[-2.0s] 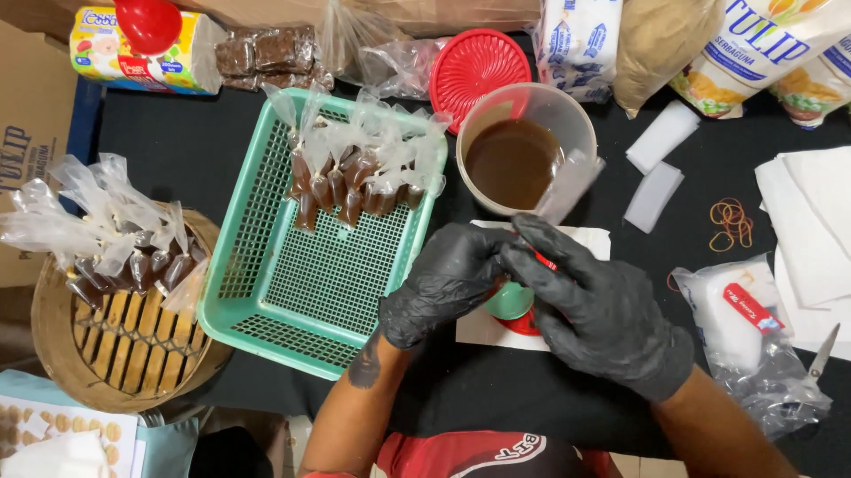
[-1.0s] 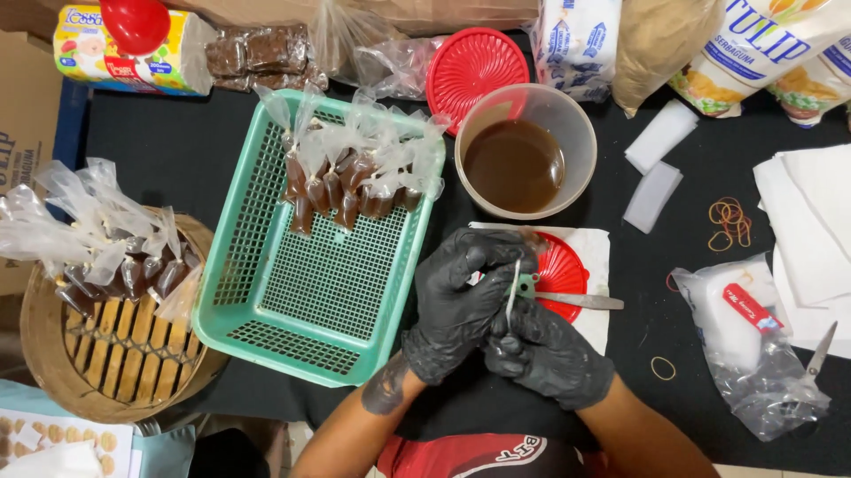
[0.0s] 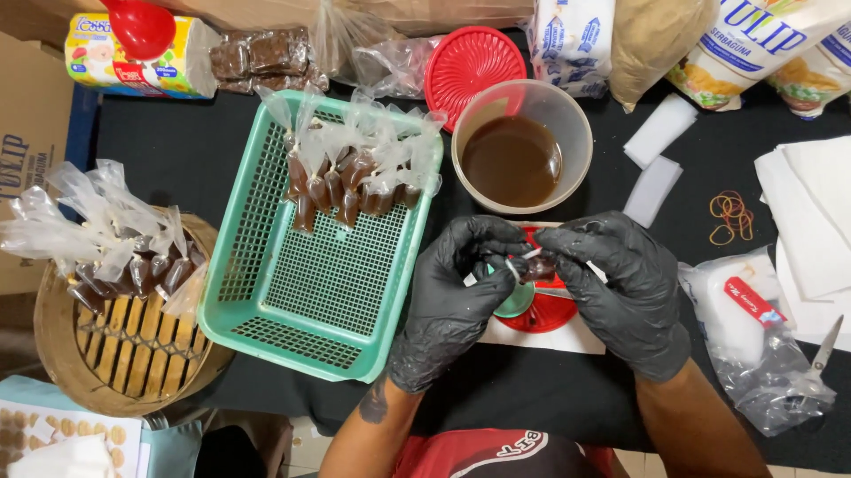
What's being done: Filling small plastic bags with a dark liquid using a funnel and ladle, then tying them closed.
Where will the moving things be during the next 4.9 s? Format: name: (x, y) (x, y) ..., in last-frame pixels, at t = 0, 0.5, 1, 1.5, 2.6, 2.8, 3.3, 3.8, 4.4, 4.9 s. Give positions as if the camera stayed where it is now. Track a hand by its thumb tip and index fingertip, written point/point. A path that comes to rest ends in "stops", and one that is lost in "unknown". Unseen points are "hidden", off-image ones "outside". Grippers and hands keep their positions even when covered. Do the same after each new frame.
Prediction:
small plastic bag of dark liquid: (529, 263) (526, 231) (525, 236) (525, 246) (527, 238) (527, 235) (527, 236) (521, 243) (542, 247) (529, 278)
left hand: (515, 254)/(516, 239) (530, 241)/(512, 223) (525, 243)/(510, 228) (523, 254)/(521, 237) (524, 254)/(510, 238) (523, 255)/(507, 232) (525, 247)/(506, 219) (520, 248)/(498, 227) (533, 256)/(521, 239) (539, 272)/(545, 258)
right hand: (549, 260)/(557, 235) (533, 249)/(545, 230) (530, 257)/(531, 237) (540, 263)/(545, 249) (535, 251)/(541, 245) (537, 252)/(542, 251) (534, 254)/(541, 251) (520, 254)/(530, 249) (562, 243)/(569, 238) (582, 257)/(591, 250)

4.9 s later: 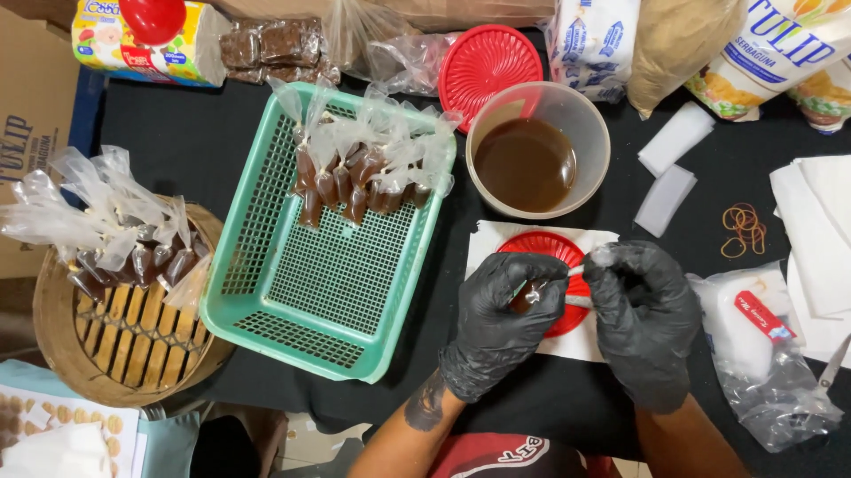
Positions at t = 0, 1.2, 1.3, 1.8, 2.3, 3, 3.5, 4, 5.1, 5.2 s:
small plastic bag of dark liquid: (543, 287) (552, 291) (519, 278) (288, 119) (302, 127) stops
small clear plastic bag: (665, 200) (665, 200) (665, 200) (665, 200) (665, 200) (665, 200) (680, 248) (588, 242) (531, 255) (529, 254)
small metal ladle: (574, 300) (574, 300) (574, 300) (574, 300) (562, 286) (576, 291) stops
left hand: (552, 280)/(559, 267) (555, 295)/(546, 290) (516, 279)/(516, 274) (278, 119)/(269, 115) (306, 99)/(274, 84) (432, 240)/(432, 214) (530, 257)/(540, 226) (557, 262)/(563, 239) (532, 242)/(517, 233) (528, 239)/(512, 230)
right hand: (595, 267)/(605, 260) (624, 254)/(649, 247) (594, 251)/(619, 235) (620, 256)/(629, 238) (569, 292)/(572, 278) (673, 219)/(677, 212) (718, 252)/(731, 225) (621, 243)/(632, 237) (509, 289)/(530, 245) (515, 290)/(524, 269)

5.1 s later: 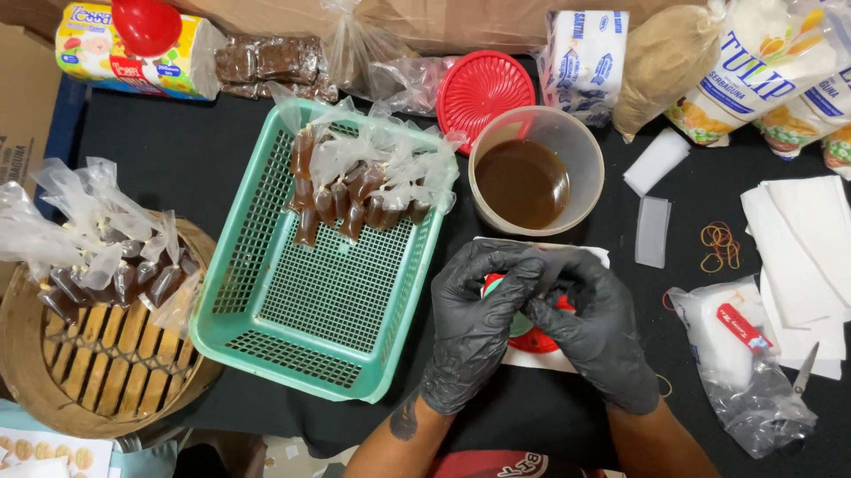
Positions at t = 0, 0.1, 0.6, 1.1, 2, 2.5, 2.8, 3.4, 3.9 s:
small clear plastic bag: (543, 270) (539, 269) (512, 262) (495, 263) (515, 261) (516, 257) (516, 266) (518, 267) (521, 273)
mint green funnel: (507, 305) (507, 305) (507, 305) (507, 305) (507, 305) (516, 309) (518, 310) (578, 287) (641, 268)
small metal ladle: (591, 304) (591, 304) (591, 304) (561, 309) (572, 304) stops
left hand: (547, 257)/(531, 249) (543, 254)/(527, 246) (518, 265)/(513, 257) (504, 258)/(484, 253) (516, 268)/(503, 259) (515, 268)/(507, 255) (528, 266)/(505, 256) (519, 274)/(509, 260) (521, 279)/(513, 265)
right hand: (515, 303)/(535, 260) (519, 305)/(527, 284) (497, 320)/(498, 316) (585, 296)/(587, 274) (533, 340)/(554, 280) (505, 331)/(531, 278) (503, 338)/(534, 277) (595, 304)/(598, 265) (662, 305)/(666, 259)

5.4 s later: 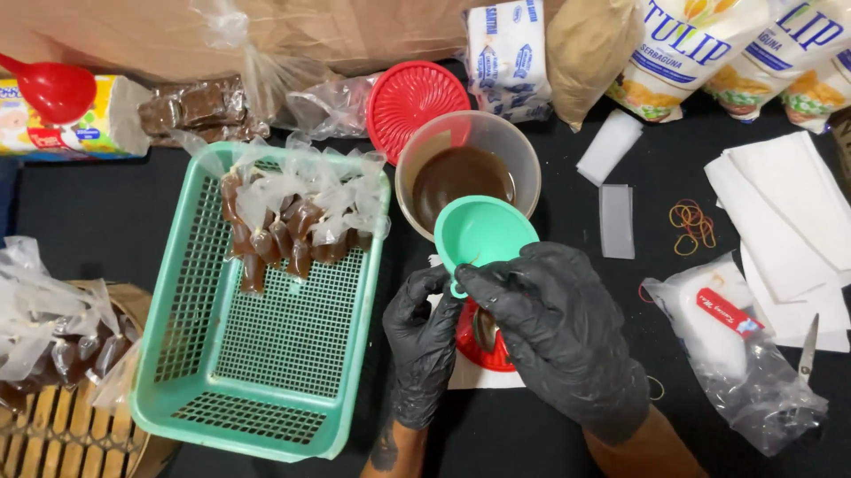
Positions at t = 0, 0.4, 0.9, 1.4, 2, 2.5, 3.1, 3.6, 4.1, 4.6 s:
small clear plastic bag: (439, 285) (486, 282) (476, 279) (486, 292) (450, 269) (457, 275) (457, 273) hidden hidden hidden
mint green funnel: (484, 240) (512, 220) (511, 222) (517, 234) (504, 198) (381, 165) (353, 184) (416, 179) (427, 173) (436, 179)
small metal ladle: (487, 329) (487, 329) (487, 329) (487, 329) (487, 329) (487, 329) (487, 329) (526, 315) (539, 303) (615, 222)
left hand: (467, 281)/(454, 278) (489, 276)/(489, 251) (479, 272)/(479, 238) (481, 277)/(491, 247) (481, 248)/(486, 223) (423, 228)/(413, 185) (429, 242)/(399, 206) (428, 226)/(408, 198) (434, 215)/(428, 205) (433, 217)/(432, 209)
right hand: (492, 319)/(470, 291) (534, 246)/(524, 214) (538, 258)/(535, 237) (543, 267)/(533, 248) (658, 268)/(688, 190) (462, 286)/(469, 275) (465, 268)/(461, 269) (566, 307)/(567, 285) (592, 300)/(587, 289) (734, 230)/(706, 225)

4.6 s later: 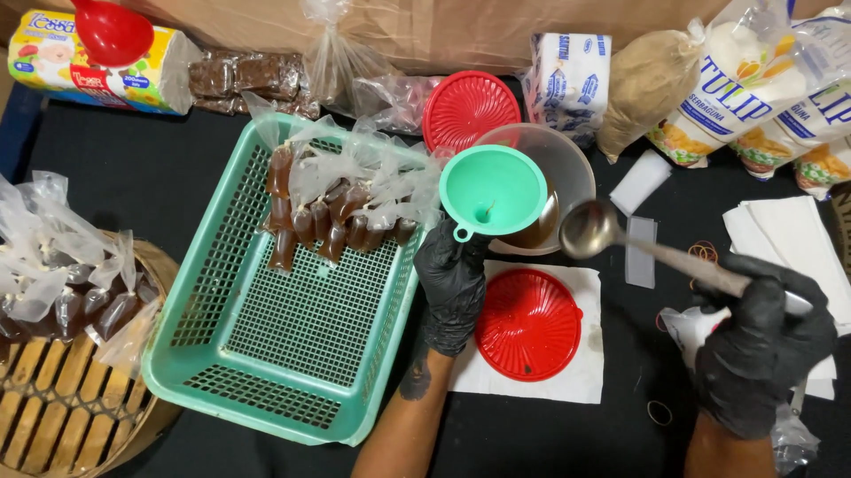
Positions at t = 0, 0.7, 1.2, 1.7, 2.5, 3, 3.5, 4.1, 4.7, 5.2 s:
mint green funnel: (492, 191) (500, 197) (499, 195) (499, 195) (505, 198) (511, 195) (506, 194) (495, 192) (497, 247) (520, 291)
small metal ladle: (658, 252) (571, 220) (590, 213) (589, 215) (675, 124) (553, 205) (642, 191) (572, 232) (561, 334) (576, 363)
left hand: (482, 227)/(480, 219) (489, 225)/(480, 222) (485, 234)/(480, 216) (485, 231)/(483, 217) (470, 235)/(469, 217) (479, 231)/(474, 216) (484, 231)/(475, 218) (487, 228)/(480, 211) (485, 280)/(476, 250) (488, 297)/(485, 273)
right hand: (766, 270)/(736, 264) (590, 200)/(596, 194) (637, 182)/(619, 189) (641, 183)/(623, 188) (793, 64)/(769, 75) (644, 275)/(613, 229) (660, 376)/(660, 334) (618, 333)/(607, 316) (599, 334)/(593, 326) (598, 371)/(597, 346)

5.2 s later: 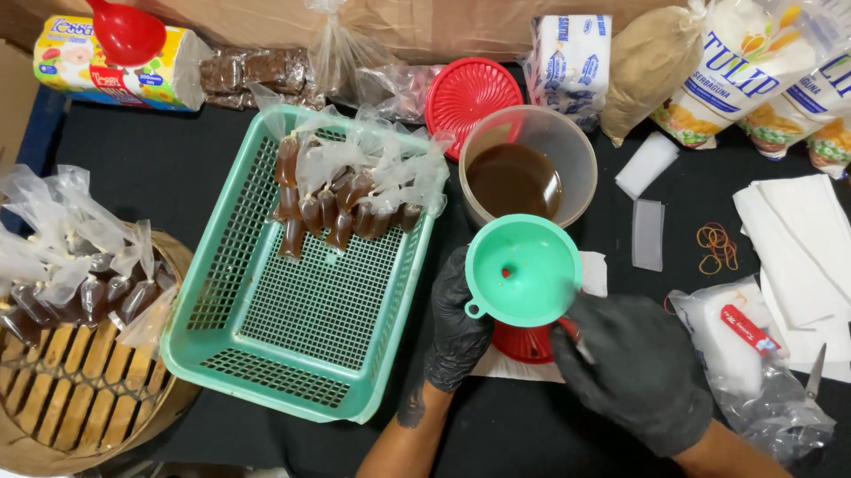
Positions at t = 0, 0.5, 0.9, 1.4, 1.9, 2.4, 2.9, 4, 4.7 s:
small clear plastic bag: hidden hidden (497, 261) (498, 262) (541, 281) (545, 267) (557, 285) (502, 259) (504, 250)
mint green funnel: (523, 271) (518, 263) (586, 240) (530, 308) (535, 317) stops
left hand: (491, 278)/(488, 254) (490, 278)/(487, 261) (499, 263)/(505, 250) (502, 264)/(512, 257) (525, 286)/(539, 276) (531, 276)/(546, 286) (555, 300)/(560, 280) (536, 238)/(544, 232) (548, 224)/(545, 228)
right hand: (601, 348)/(600, 323) (564, 335)/(568, 306) (628, 292)/(635, 278) (567, 312)/(569, 321) (581, 290)/(582, 252) (549, 276)/(547, 228) (575, 258)/(576, 252) (541, 289)/(528, 277) (548, 284)/(530, 271)

